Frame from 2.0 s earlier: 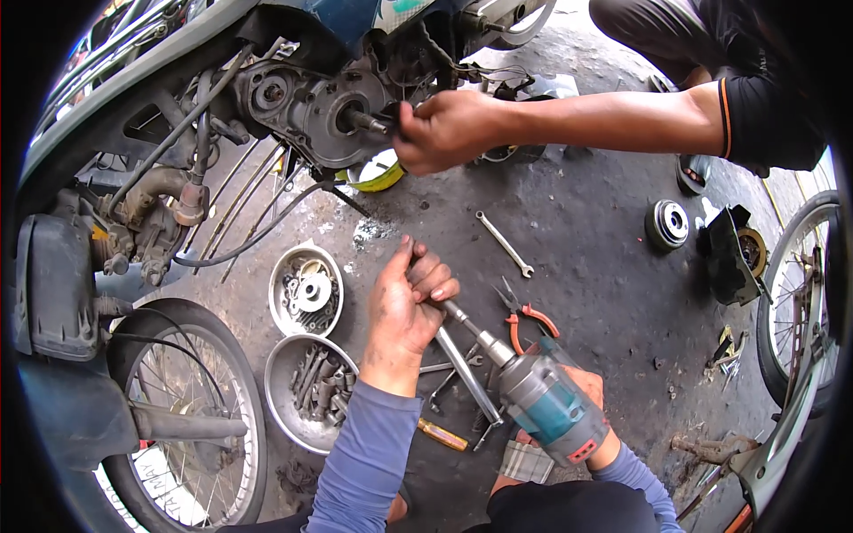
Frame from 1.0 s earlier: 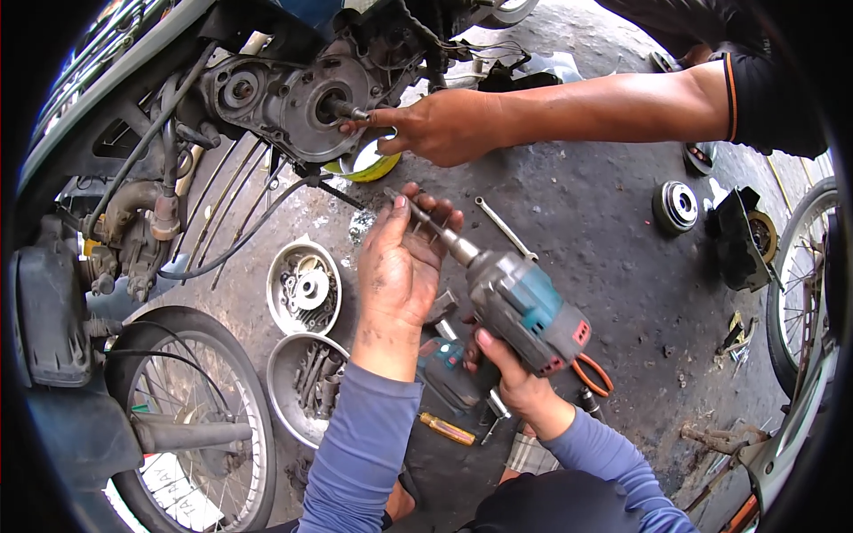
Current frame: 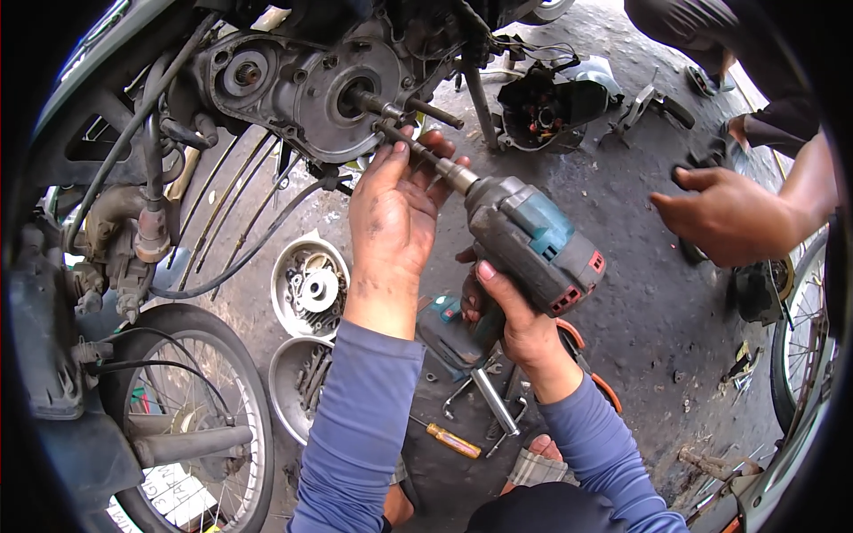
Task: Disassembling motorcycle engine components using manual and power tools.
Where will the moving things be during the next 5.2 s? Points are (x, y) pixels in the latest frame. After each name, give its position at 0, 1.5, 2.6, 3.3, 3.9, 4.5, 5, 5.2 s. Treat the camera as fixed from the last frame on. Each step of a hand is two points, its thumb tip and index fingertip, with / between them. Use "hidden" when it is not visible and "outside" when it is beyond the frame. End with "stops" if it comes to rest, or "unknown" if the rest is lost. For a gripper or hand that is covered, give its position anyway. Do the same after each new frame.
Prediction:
teal cordless impact driver with socket extension: (530, 244) (524, 239) (544, 235) (584, 310) (604, 295) (611, 303) (555, 218) (558, 213)
left hand: (401, 144)/(416, 132) (398, 143)/(413, 132) (412, 153)/(386, 135) (400, 166)/(426, 154) (413, 198)/(365, 128) (413, 204)/(376, 142) (374, 76)/(397, 76) (380, 72)/(404, 76)
right hand: (482, 268)/(471, 259) (479, 265)/(478, 255) (504, 267)/(491, 257) (537, 340)/(518, 307) (550, 322)/(533, 287) (557, 332)/(538, 302) (485, 262)/(478, 220) (493, 251)/(479, 220)

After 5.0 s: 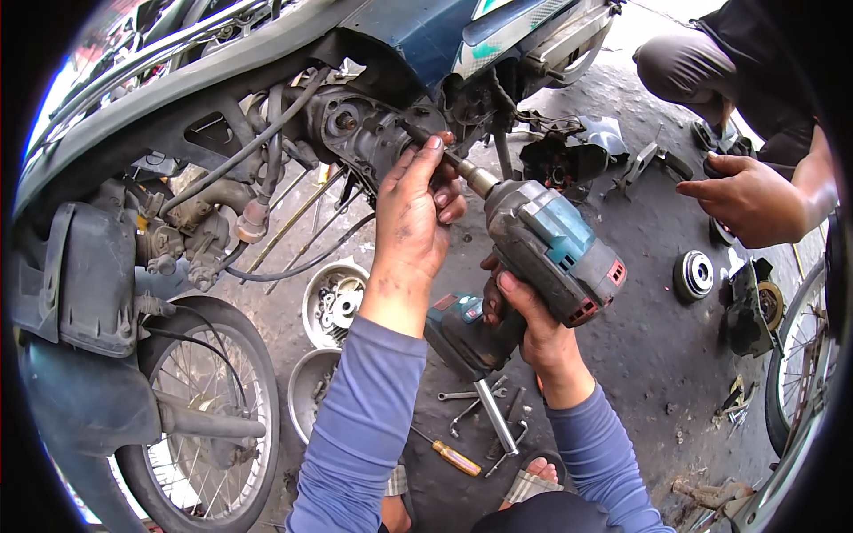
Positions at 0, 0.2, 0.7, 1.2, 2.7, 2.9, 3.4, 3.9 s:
teal cordless impact driver with socket extension: (552, 251) (554, 247) (561, 242) (571, 237) (658, 367) stops
left hand: (432, 139)/(447, 140) (437, 137)/(452, 140) (414, 142)/(429, 142) (401, 114)/(409, 121) (410, 430)/(410, 420) (392, 425)/(396, 418) (442, 470)/(449, 464) (388, 433)/(392, 424)
right hand: (500, 281)/(497, 252) (506, 273)/(498, 252) (518, 270)/(523, 251) (516, 279)/(518, 256) (566, 449)/(576, 428) (589, 453)/(601, 441) (533, 451)/(534, 441) (615, 369)/(617, 353)

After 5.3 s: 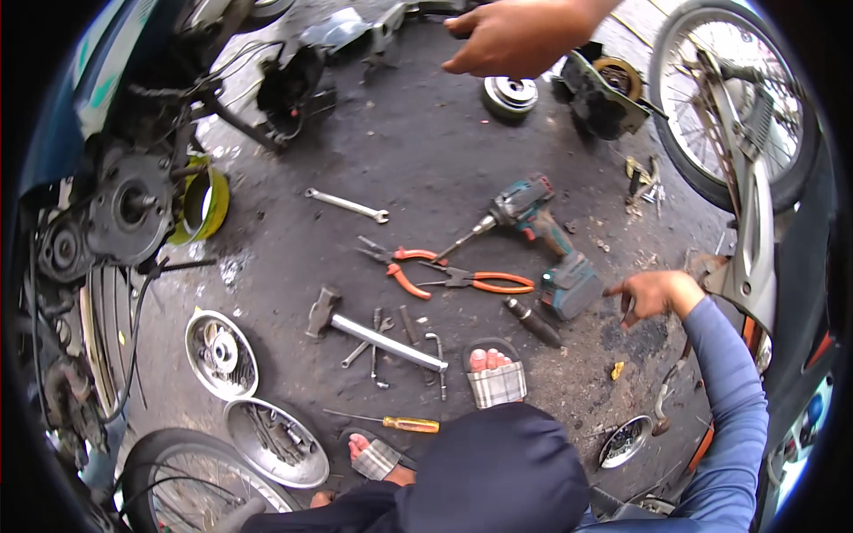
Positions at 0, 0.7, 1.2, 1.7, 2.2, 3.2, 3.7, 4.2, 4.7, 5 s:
metal T-handle socket wrench: hidden hidden hidden hidden hidden (262, 297) (198, 288) (181, 330) (290, 372) (195, 344)
left hand: (345, 482)/(341, 485) outside outside outside outside (152, 339)/(166, 317) (154, 356)/(167, 333) (153, 353)/(156, 333) (148, 352)/(135, 320) (140, 387)/(129, 367)
right hand: (628, 331)/(608, 294) (324, 397)/(298, 411) (326, 372)/(298, 359) (302, 382)/(296, 353) (334, 435)/(307, 410) (298, 268)/(328, 239) (229, 281)/(275, 255) (233, 353)/(241, 342) (328, 369)/(326, 346) (264, 337)/(270, 313)

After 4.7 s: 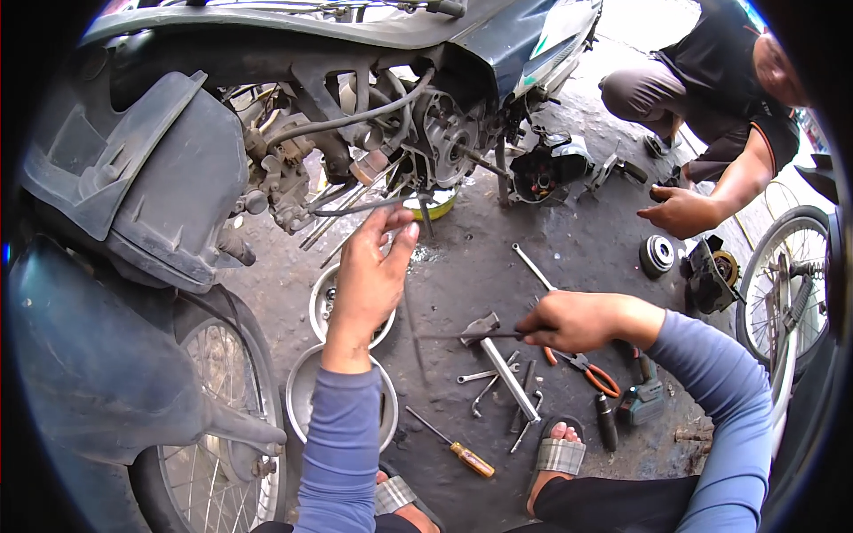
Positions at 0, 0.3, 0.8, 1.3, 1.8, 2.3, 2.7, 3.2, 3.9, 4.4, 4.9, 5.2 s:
metal T-handle socket wrench: (486, 334) (470, 258) (476, 247) (457, 262) (472, 259) (473, 279) (463, 286) (480, 275) (494, 270) (478, 277) (475, 275) (469, 278)
left hand: (413, 231)/(407, 206) (392, 241)/(391, 222) (437, 230)/(445, 217) (420, 226)/(433, 213) (425, 222)/(437, 211) (436, 204)/(437, 221) (441, 214)/(432, 226) (441, 213)/(436, 233) (450, 207)/(444, 218) (448, 206)/(435, 217) (444, 208)/(433, 219) (435, 207)/(424, 225)
right hand: (534, 340)/(524, 332) (514, 292)/(510, 286) (514, 273)/(501, 286) (478, 290)/(465, 298) (487, 283)/(478, 296) (493, 299)/(473, 298) (480, 302)/(465, 307) (506, 299)/(504, 304) (516, 284)/(491, 293) (503, 290)/(476, 293) (499, 293)/(479, 300) (495, 299)/(477, 303)

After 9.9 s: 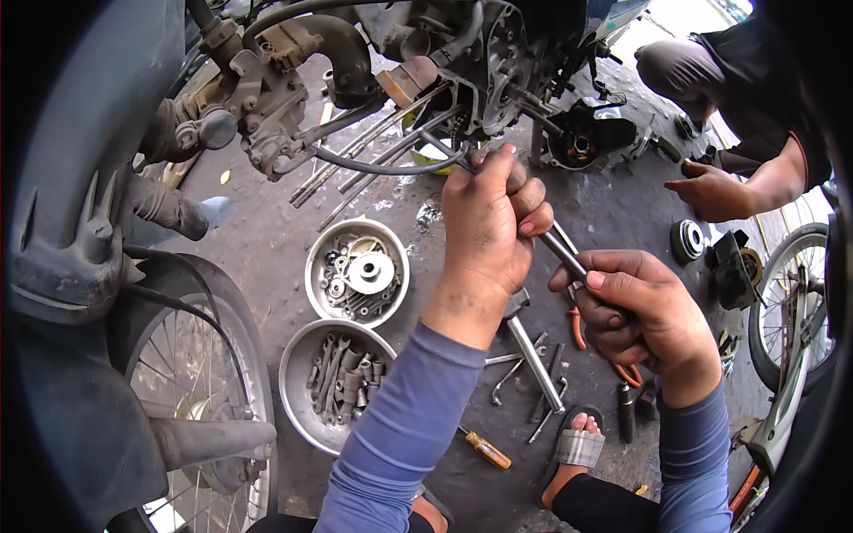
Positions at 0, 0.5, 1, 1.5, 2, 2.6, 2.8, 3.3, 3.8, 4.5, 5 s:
metal T-handle socket wrench: (557, 248) (553, 256) (533, 263) (547, 254) (540, 258) (525, 264) (527, 261) (534, 258) (534, 261) (522, 267) (492, 279)
left hand: (512, 144)/(497, 177) (511, 148)/(496, 177) (498, 156)/(479, 187) (511, 150)/(495, 175) (511, 159)/(492, 175) (498, 161)/(481, 178) (495, 163)/(480, 179) (498, 161)/(482, 177) (499, 162)/(482, 183) (482, 157)/(463, 184) (474, 172)/(457, 191)
right hand: (594, 280)/(561, 290) (597, 283)/(560, 290) (572, 293)/(540, 300) (588, 284)/(558, 291) (574, 288)/(552, 301) (548, 302)/(529, 313) (556, 299)/(535, 310) (565, 288)/(543, 303) (560, 293)/(544, 309) (561, 299)/(533, 305) (518, 307)/(510, 321)

